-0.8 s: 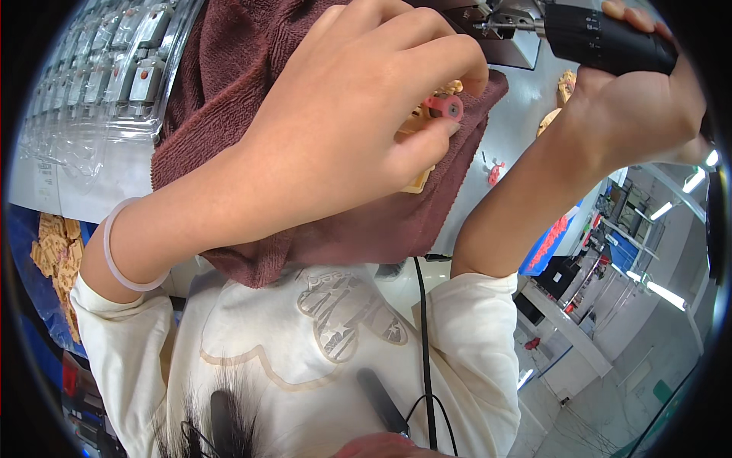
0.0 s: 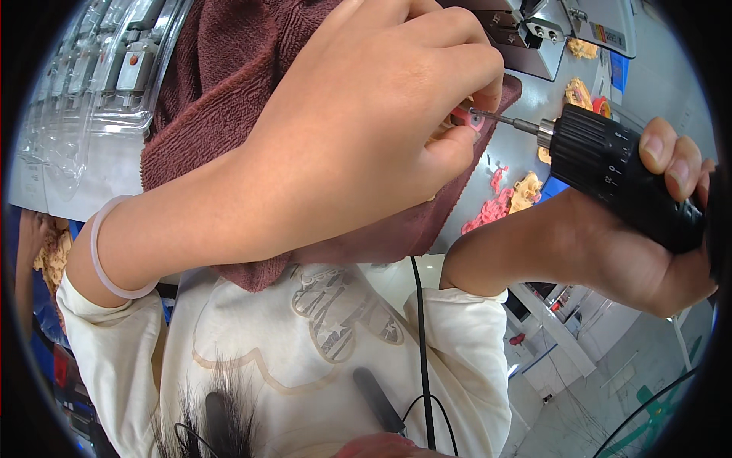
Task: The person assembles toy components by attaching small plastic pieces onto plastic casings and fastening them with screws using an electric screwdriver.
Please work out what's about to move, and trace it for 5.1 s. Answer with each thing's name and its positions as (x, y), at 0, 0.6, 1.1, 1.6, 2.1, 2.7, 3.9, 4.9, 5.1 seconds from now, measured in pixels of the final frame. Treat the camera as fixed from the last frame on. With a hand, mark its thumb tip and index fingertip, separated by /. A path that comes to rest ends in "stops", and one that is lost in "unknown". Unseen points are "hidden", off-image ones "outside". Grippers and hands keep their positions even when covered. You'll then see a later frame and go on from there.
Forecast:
black electric screwdriver: (623, 172) (612, 169) (599, 166) (632, 223) (607, 269) (570, 243) (545, 287) (586, 297) (585, 286)
beige plastic casing with pink piece: (448, 128) (451, 128) (453, 127) (440, 151) (77, 263) hidden hidden hidden hidden
beige plastic casing with pink piece: (583, 48) (583, 48) (583, 48) (583, 48) (583, 48) (583, 48) (525, 93) (364, 99) (379, 104)
left hand: (449, 117)/(476, 90) (455, 96)/(480, 76) (464, 79)/(488, 67) (433, 145)/(468, 92) unknown

